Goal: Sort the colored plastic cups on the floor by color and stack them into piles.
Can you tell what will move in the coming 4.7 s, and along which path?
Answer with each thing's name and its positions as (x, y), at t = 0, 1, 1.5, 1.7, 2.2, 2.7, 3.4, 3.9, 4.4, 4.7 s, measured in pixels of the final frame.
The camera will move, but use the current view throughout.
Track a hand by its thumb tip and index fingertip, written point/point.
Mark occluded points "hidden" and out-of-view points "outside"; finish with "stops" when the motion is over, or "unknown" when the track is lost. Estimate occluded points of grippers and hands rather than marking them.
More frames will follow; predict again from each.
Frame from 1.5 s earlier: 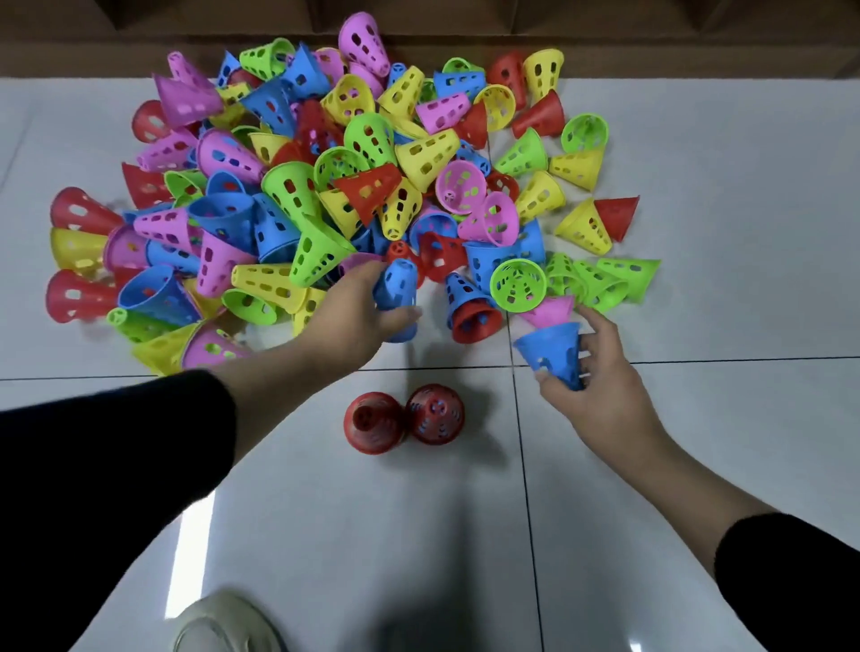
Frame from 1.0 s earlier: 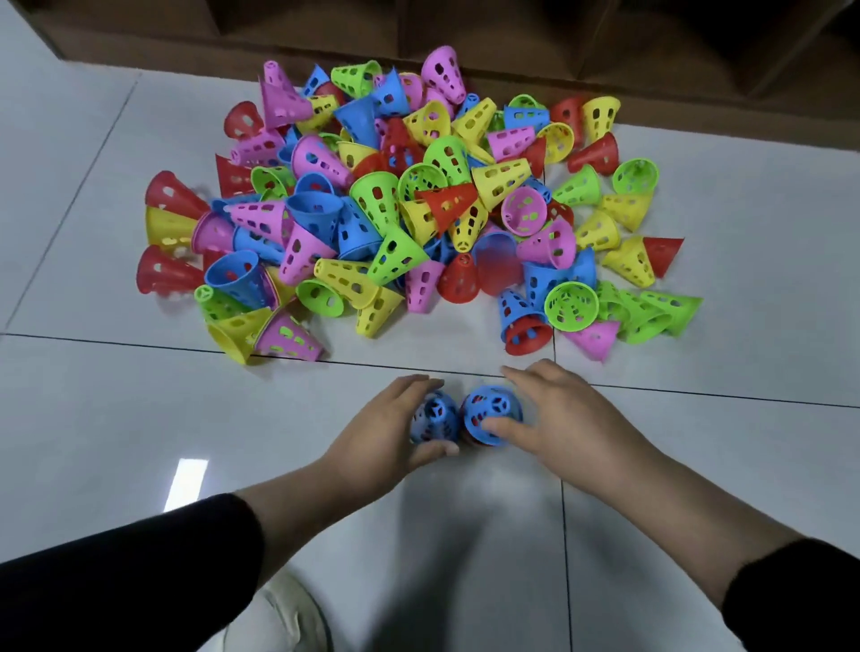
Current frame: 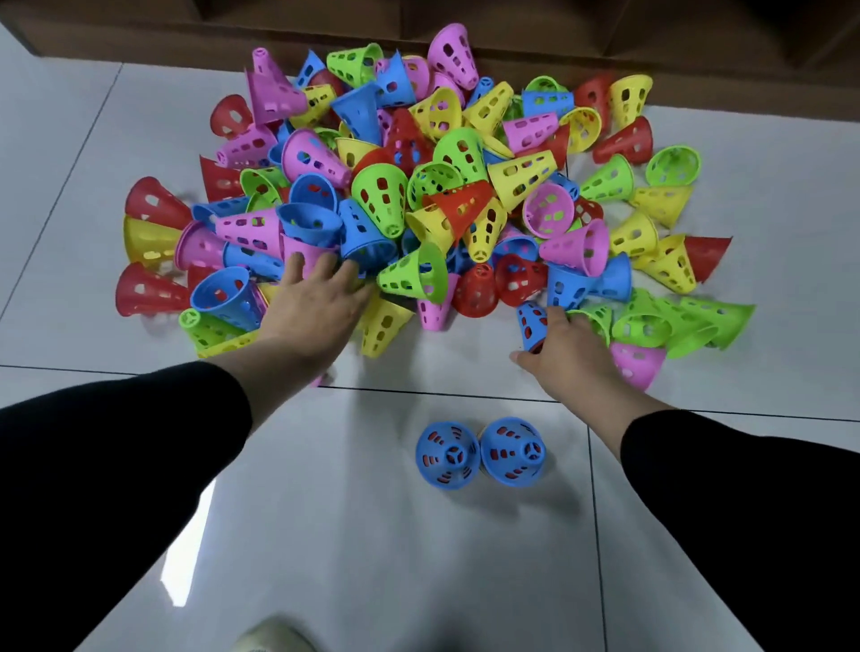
yellow plastic cup: (383, 345) (465, 454) (449, 456) (449, 456) (449, 456) (449, 456) hidden hidden hidden hidden
blue cup with red cup inside: (533, 325) (542, 430) (514, 452) (514, 452) (514, 452) (514, 452) hidden hidden hidden hidden
green plastic cup: (415, 274) (415, 274) (415, 274) (447, 386) (447, 364) (439, 382) (446, 456) stops
green plastic cup: (591, 323) (591, 323) (591, 323) (578, 336) (549, 343) (556, 342) (517, 454) stops
green plastic cup: (343, 336) (343, 336) (343, 336) (343, 336) (343, 336) (343, 336) (343, 336) (366, 349) (373, 349) (385, 297)
yellow plastic cup: (383, 325) (383, 325) (383, 325) (383, 325) (383, 325) (383, 325) (383, 325) (405, 339) (423, 343) (456, 287)
left hand: (340, 321)/(364, 276) (452, 496)/(459, 417) (432, 397)/(431, 336) (422, 401)/(462, 353) (441, 376)/(448, 328) (441, 420)/(446, 351) (350, 409)/(334, 362) (340, 353)/(344, 318) (347, 335)/(332, 362) (391, 282)/(378, 261)
right hand: (511, 354)/(552, 315) (516, 505)/(563, 408) (587, 395)/(601, 360) (609, 375)/(589, 314) (564, 374)/(544, 310) (545, 378)/(542, 299) (489, 405)/(496, 384) (407, 341)/(414, 320) (404, 331)/(423, 335) (428, 268)/(444, 266)

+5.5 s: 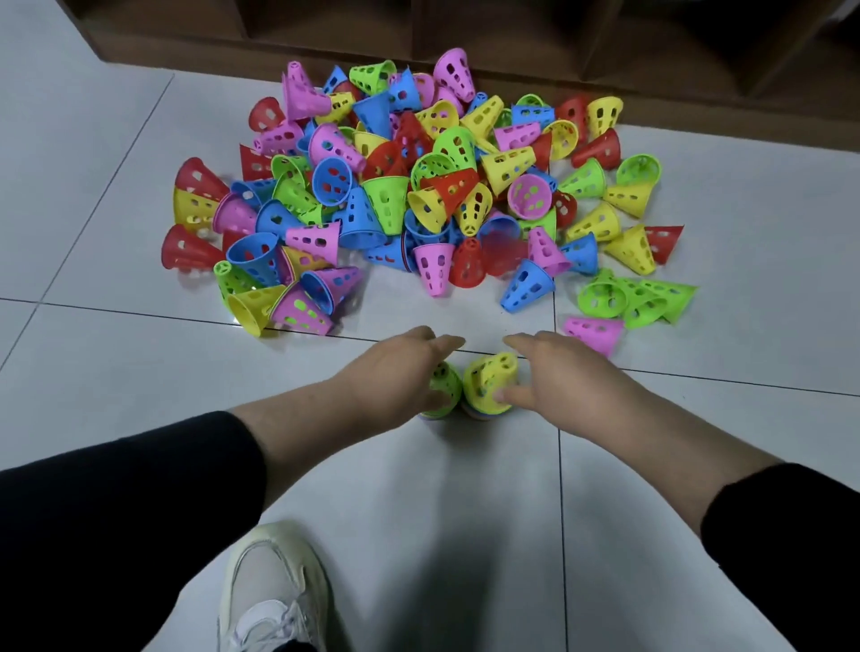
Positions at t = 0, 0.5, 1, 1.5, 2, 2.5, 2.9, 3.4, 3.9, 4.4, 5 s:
pink plastic cup: (433, 268) (433, 268) (445, 272) (417, 297) (440, 379) (435, 387) (435, 387) (435, 387) hidden hidden hidden
pink plastic cup: (594, 333) (583, 336) (568, 330) (530, 331) (490, 384) (496, 390) (496, 390) (496, 390) (496, 390) hidden hidden
pink cup with blue cup inside: (331, 288) (331, 288) (331, 288) (331, 288) (331, 288) (331, 288) (354, 290) (353, 289) (449, 363) (435, 382) (435, 382)
blue cup with red cup inside: (391, 254) (391, 254) (391, 254) (391, 254) (391, 254) (391, 254) (391, 254) (436, 272) (531, 371) (490, 386) (490, 386)
green plastic cup: (387, 203) (387, 203) (387, 203) (387, 203) (387, 203) (387, 203) (387, 203) (387, 203) (387, 203) (387, 203) (394, 264)
left hand: (448, 391)/(460, 332) (433, 276)/(415, 242) (448, 261)/(432, 253) (448, 292)/(417, 274) (459, 389)/(463, 331) (348, 314)/(322, 274) (340, 310)/(332, 279) (370, 315)/(353, 277) (462, 395)/(450, 338) (426, 371)/(416, 325) (394, 274)/(386, 287)
right hand: (495, 390)/(509, 345) (584, 362)/(590, 315) (555, 341)/(570, 316) (517, 343)/(543, 300) (491, 380)/(501, 338) (419, 277)/(430, 266) (401, 258)/(401, 262) (433, 236)/(429, 254) (495, 340)/(512, 352) (525, 296)/(538, 316) (533, 285)/(551, 281)

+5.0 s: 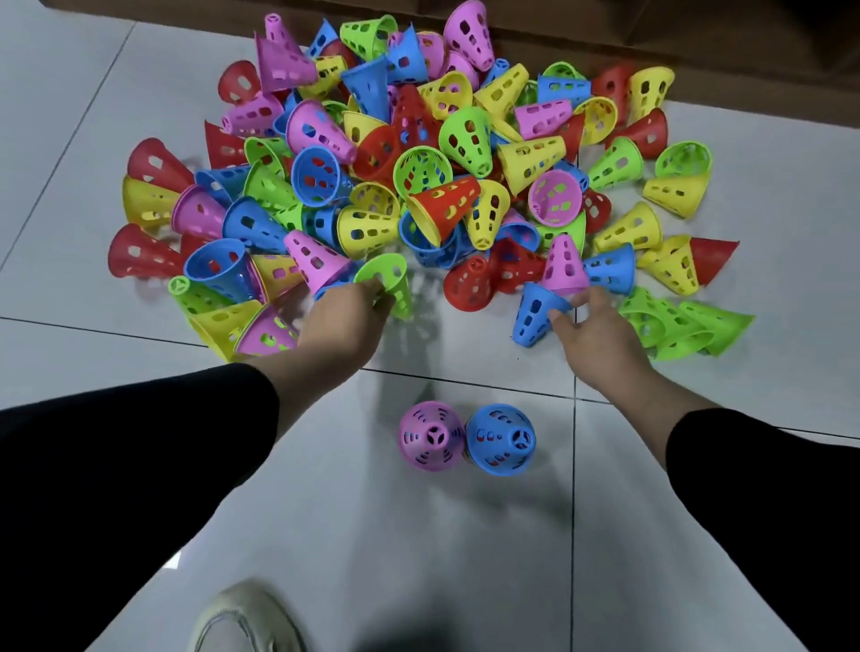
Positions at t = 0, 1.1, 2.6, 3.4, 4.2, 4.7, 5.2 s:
green plastic cup: (387, 281) (453, 440) (449, 439) (449, 439) hidden hidden hidden
blue plastic cup: (539, 313) (533, 440) (491, 455) (491, 455) hidden hidden hidden
pink cup with green cup inside: (266, 333) (266, 333) (277, 355) (440, 428) (447, 438) stops
blue plastic cup: (336, 282) (336, 282) (361, 303) (516, 431) (497, 450) stops
yellow plastic cup: (224, 328) (224, 328) (224, 328) (224, 328) (242, 324) (257, 347) (251, 319)
pink plastic cup: (317, 262) (317, 262) (317, 262) (317, 262) (317, 262) (309, 262) (352, 272)
left hand: (387, 295)/(377, 310) (446, 489)/(460, 404) (271, 338)/(261, 340) (424, 457)/(467, 363) (234, 358)/(214, 320) (243, 367)/(223, 339) (255, 328)/(234, 317)
right hand: (553, 312)/(574, 305) (522, 494)/(506, 372) (346, 288)/(363, 290) (505, 483)/(545, 412) (369, 354)/(373, 300) (305, 291)/(319, 244) (340, 287)/(359, 241)

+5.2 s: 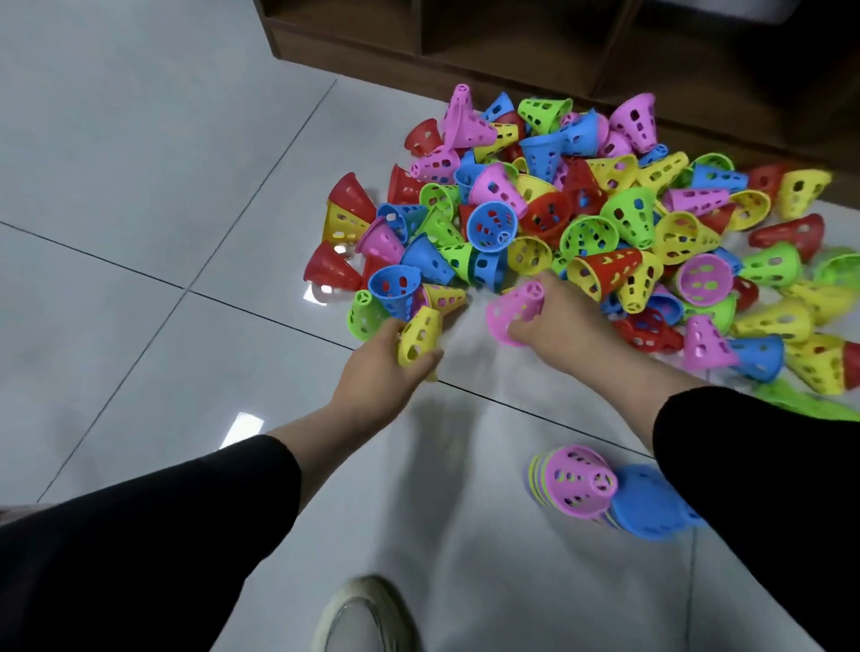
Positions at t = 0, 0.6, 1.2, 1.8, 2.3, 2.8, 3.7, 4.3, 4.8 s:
yellow plastic cup: (419, 337) (626, 465) (576, 465) (576, 481) (576, 481) (576, 481) hidden hidden hidden
pink plastic cup: (515, 313) (738, 496) (644, 506) (644, 506) (644, 506) (644, 506) (644, 506) hidden hidden
green plastic cup: (365, 315) (365, 315) (365, 315) (364, 304) (374, 315) (410, 353) (587, 484) (583, 458) (587, 397)
yellow cup with pink cup inside: (442, 300) (442, 300) (442, 300) (442, 300) (420, 318) (537, 296) (683, 510) (657, 478) (670, 418)
left hand: (439, 348)/(416, 335) (690, 520)/(653, 454) (617, 500)/(569, 425) (376, 313)/(354, 280) (377, 326)/(365, 298) (420, 370)/(396, 333) (597, 505)/(603, 442) (594, 494)/(590, 438) (563, 394)/(539, 348)
right hand: (509, 325)/(528, 288) (757, 536)/(777, 480) (656, 451)/(655, 420) (443, 324)/(435, 270) (420, 335)/(417, 286) (526, 317)/(539, 268) (689, 518)/(680, 470) (640, 504)/(661, 451) (677, 378)/(704, 342)

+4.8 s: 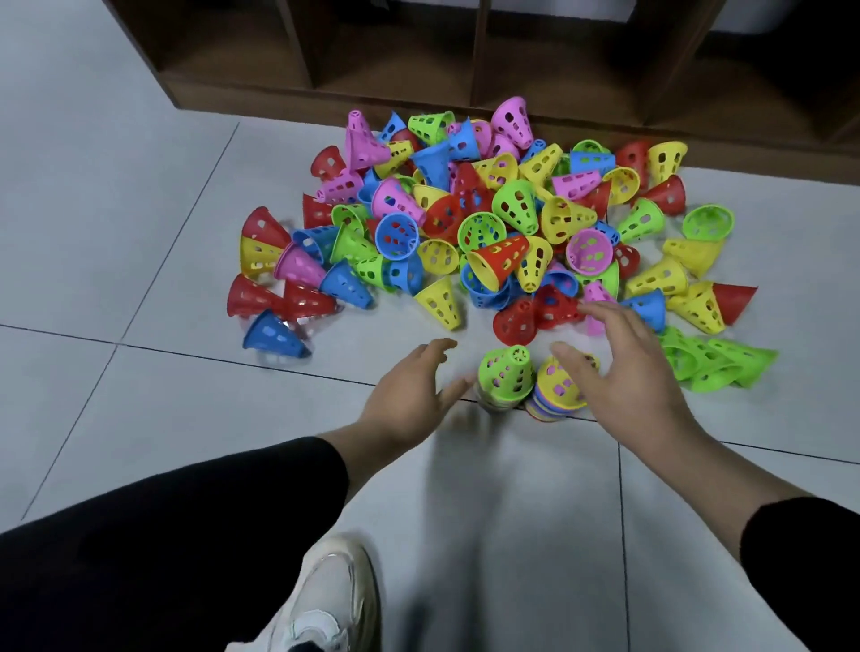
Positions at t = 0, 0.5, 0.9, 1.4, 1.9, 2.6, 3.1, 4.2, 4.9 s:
blue plastic cup: (274, 336) (279, 336) (282, 344) (440, 325) (534, 369) (511, 374) (511, 374) hidden hidden
yellow plastic cup: (439, 302) (432, 302) (422, 314) (581, 278) (572, 379) (572, 379) (572, 379) hidden hidden
red cup with yellow cup inside: (499, 261) (499, 261) (499, 261) (499, 261) (499, 261) (508, 256) (498, 242) (513, 371) (513, 372)
yellow plastic cup: (533, 263) (533, 263) (533, 263) (533, 263) (533, 263) (535, 259) (541, 250) (571, 377) (572, 378)
red plastic cup: (516, 321) (516, 321) (516, 321) (516, 321) (516, 321) (516, 321) (516, 321) (516, 321) (523, 340)
left hand: (473, 376)/(452, 340) (280, 333)/(272, 337) (296, 329)/(274, 351) (458, 347)/(441, 266) (526, 382)/(540, 329) (520, 281)/(487, 254) (510, 265)/(485, 232) (516, 388)/(510, 341) (527, 316)/(539, 318)
right hand: (553, 344)/(577, 310) (429, 314)/(433, 275) (407, 320)/(427, 309) (543, 299)/(551, 241) (568, 370)/(582, 328) (516, 278)/(550, 232) (532, 266)/(556, 235) (567, 382)/(569, 341) (585, 322)/(560, 303)

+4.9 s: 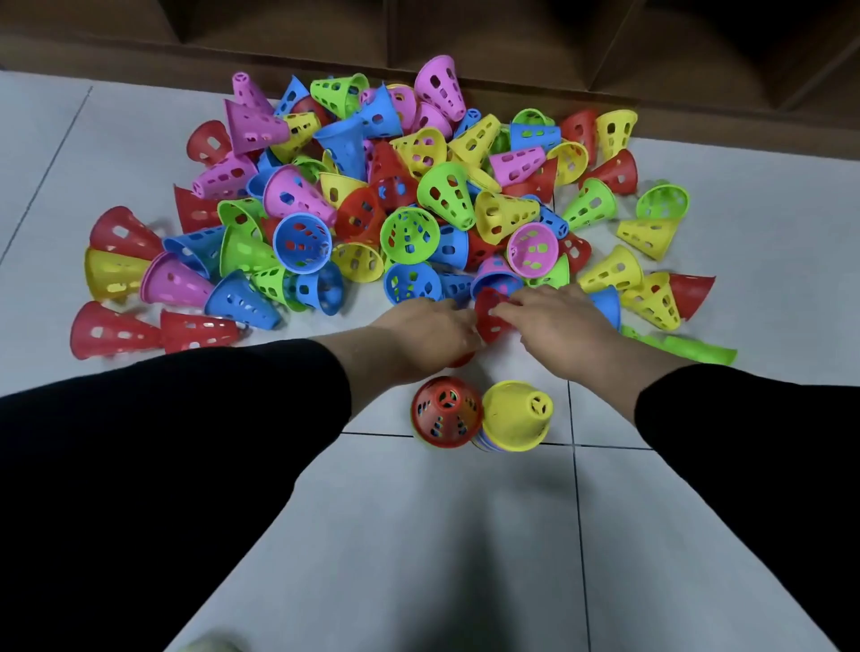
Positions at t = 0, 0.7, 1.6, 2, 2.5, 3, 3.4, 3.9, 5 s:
red plastic cup: (461, 355) (425, 311) (444, 411) (444, 411) (444, 411) hidden hidden hidden hidden
red plastic cup: (493, 315) (577, 288) (517, 414) (517, 414) (517, 414) hidden hidden hidden hidden
blue plastic cup: (411, 284) (411, 284) (411, 284) (376, 322) (369, 321) (453, 418) stops
pink plastic cup: (542, 324) (542, 324) (542, 324) (530, 328) (591, 292) (518, 418) (516, 411) (516, 411) hidden
green plastic cup: (628, 363) (628, 363) (628, 363) (628, 363) (628, 363) (628, 363) (628, 363) (644, 353) (665, 266)
green plastic cup: (705, 354) (705, 354) (705, 354) (705, 354) (705, 354) (705, 354) (705, 354) (688, 369) (749, 306)
left hand: (460, 336)/(476, 334) (417, 338)/(426, 279) (360, 375)/(353, 324) (375, 344)/(364, 313) (388, 342)/(373, 313) (481, 457)/(468, 380) (600, 366)/(584, 303) (683, 366)/(656, 336) (761, 301)/(744, 297)
right hand: (530, 331)/(500, 310) (561, 296)/(606, 294) (552, 348)/(568, 313) (519, 341)/(553, 322) (565, 312)/(590, 286) (525, 458)/(547, 381) (728, 446)/(725, 403) (682, 382)/(693, 348) (741, 345)/(726, 312)

